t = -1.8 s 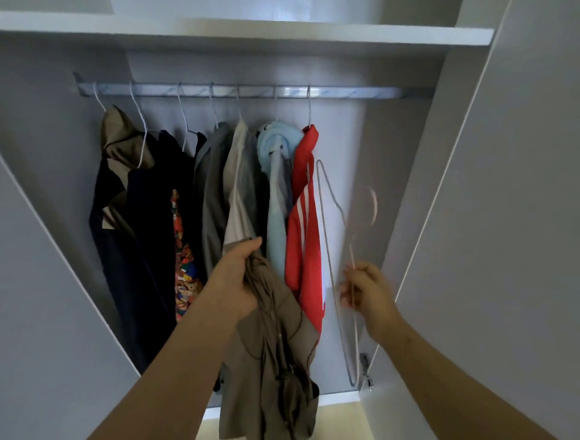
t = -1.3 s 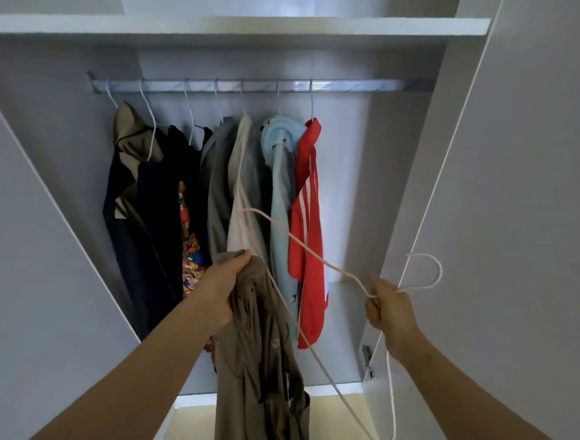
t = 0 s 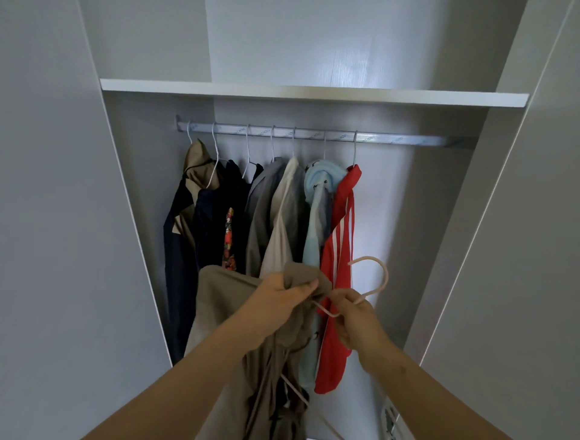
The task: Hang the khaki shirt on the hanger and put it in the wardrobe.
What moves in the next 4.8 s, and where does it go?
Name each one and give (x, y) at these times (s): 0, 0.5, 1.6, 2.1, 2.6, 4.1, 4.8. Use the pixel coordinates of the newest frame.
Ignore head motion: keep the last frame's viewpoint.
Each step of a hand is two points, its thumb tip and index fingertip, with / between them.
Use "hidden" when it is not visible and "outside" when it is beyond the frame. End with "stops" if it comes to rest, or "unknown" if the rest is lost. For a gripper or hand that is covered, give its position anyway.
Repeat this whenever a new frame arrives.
khaki shirt: (254, 363) (279, 332) (272, 342) (262, 313) (248, 303) (232, 350) (260, 341)
pink clothes hanger: (326, 318) (348, 305) (346, 275) (320, 219) (286, 171) (259, 246) (262, 224)
left hand: (316, 280)/(324, 282) (239, 252)/(226, 227) (332, 267)/(327, 256) (297, 200)/(294, 194) (255, 160)/(258, 158) (227, 235)/(213, 244) (231, 222)/(235, 221)
right hand: (330, 293)/(326, 305) (361, 275)/(353, 293) (344, 230)/(349, 242) (334, 283)/(330, 292) (308, 286)/(301, 292) (328, 244)/(319, 250) (334, 211)/(327, 218)

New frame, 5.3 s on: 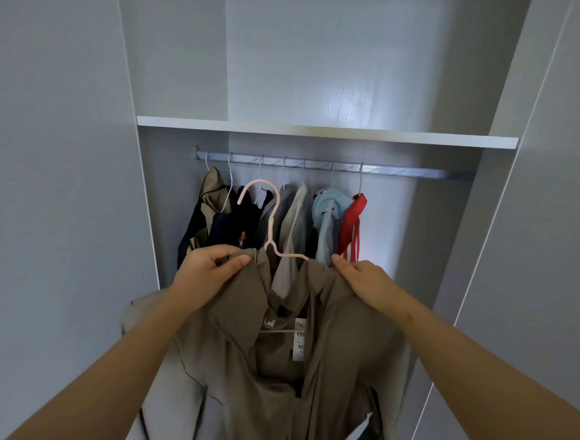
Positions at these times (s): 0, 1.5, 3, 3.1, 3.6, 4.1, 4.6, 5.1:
khaki shirt: (276, 367) (291, 363) (414, 415) (428, 417) (493, 406) (443, 301) (394, 230) (383, 240)
pink clothes hanger: (275, 259) (296, 249) (443, 313) (465, 314) (492, 314) (436, 232) (395, 176) (392, 188)
left hand: (246, 256)/(253, 254) (276, 244)/(274, 254) (403, 307)/(405, 313) (427, 305)/(436, 307) (432, 295)/(438, 293) (386, 228)/(394, 230) (375, 186)/(381, 185) (375, 210)/(381, 207)
right hand: (332, 252)/(332, 280) (352, 248)/(355, 261) (461, 314)/(458, 336) (482, 319)/(480, 344) (489, 328)/(479, 333) (438, 252)/(436, 252) (402, 187)/(394, 187) (395, 213)/(393, 213)

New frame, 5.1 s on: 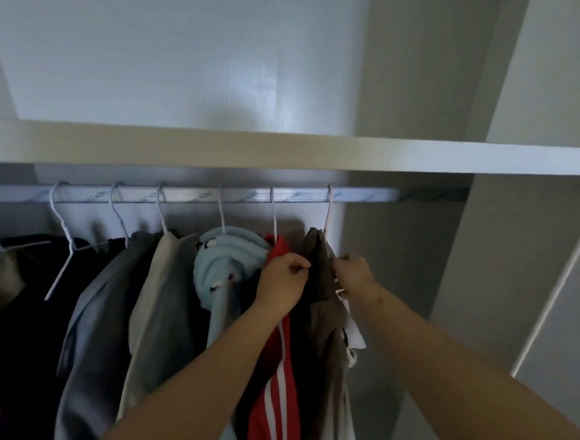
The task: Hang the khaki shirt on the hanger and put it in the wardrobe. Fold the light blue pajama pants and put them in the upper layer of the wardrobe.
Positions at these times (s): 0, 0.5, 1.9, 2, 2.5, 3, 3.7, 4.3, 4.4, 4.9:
khaki shirt: (324, 340) outside hidden hidden hidden hidden hidden hidden hidden hidden
pink clothes hanger: (326, 231) (345, 261) hidden hidden hidden hidden hidden hidden hidden hidden
left hand: (302, 268)/(312, 265) (314, 356)/(324, 351) unknown
right hand: (333, 263)/(330, 264) (359, 355)/(362, 359) unknown

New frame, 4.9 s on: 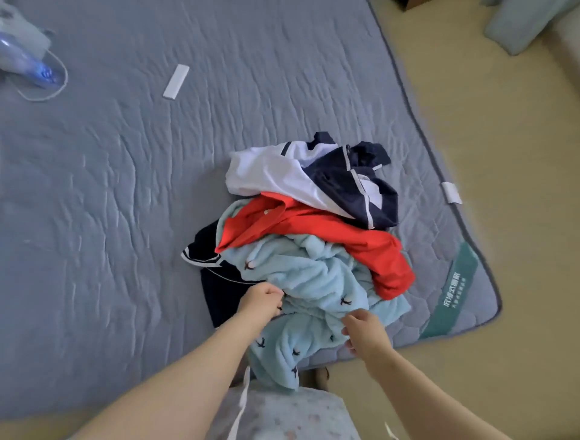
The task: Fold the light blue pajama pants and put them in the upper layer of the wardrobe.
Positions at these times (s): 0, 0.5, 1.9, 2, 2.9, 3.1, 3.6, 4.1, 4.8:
light blue pajama pants: (304, 290) (314, 279) hidden hidden outside outside outside hidden hidden
left hand: (275, 293)/(284, 295) (306, 274)/(297, 282) unknown
right hand: (348, 321)/(341, 322) (330, 311)/(346, 285) unknown

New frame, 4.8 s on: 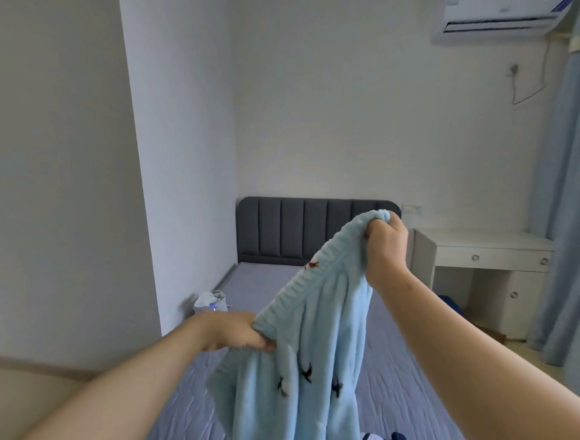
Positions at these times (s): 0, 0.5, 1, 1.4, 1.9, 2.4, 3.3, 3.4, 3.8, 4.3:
light blue pajama pants: (308, 345) (291, 331) (303, 262) (289, 311) (266, 351) (236, 348) (220, 340) (223, 339) (225, 349) (209, 344)
left hand: (274, 349)/(286, 342) (305, 229)/(298, 223) (247, 188)/(251, 177) (231, 222)/(235, 226) (220, 231)/(210, 236) (159, 254)/(149, 245) (204, 267)/(201, 257) (217, 263)/(215, 251) (232, 272)/(212, 244) (183, 258)/(180, 232)
right hand: (370, 233)/(365, 223) (297, 272)/(292, 270) (348, 157)/(340, 161) (346, 234)/(339, 227) (328, 301)/(328, 310) (299, 282)/(318, 276) (241, 262)/(239, 259) (239, 258)/(237, 254) (253, 271)/(235, 259) (238, 306)/(259, 293)

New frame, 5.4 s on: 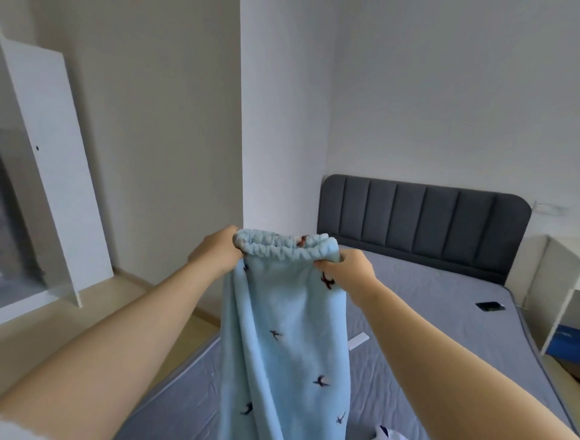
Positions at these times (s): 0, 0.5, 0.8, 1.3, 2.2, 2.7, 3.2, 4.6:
light blue pajama pants: (288, 340) (261, 243) (235, 205) (215, 211) (229, 233) (207, 238) (193, 417) (254, 414)
left hand: (240, 246)/(242, 244) (220, 135)/(219, 140) (206, 103)/(220, 114) (194, 120)/(189, 127) (213, 154)/(216, 155) (184, 185)/(188, 181) (170, 366)/(171, 368) outside
right hand: (316, 259)/(323, 267) (284, 149)/(287, 146) (248, 117)/(256, 116) (242, 119)/(254, 126) (267, 167)/(271, 164) (244, 205)/(254, 202) (237, 415)/(244, 413) outside

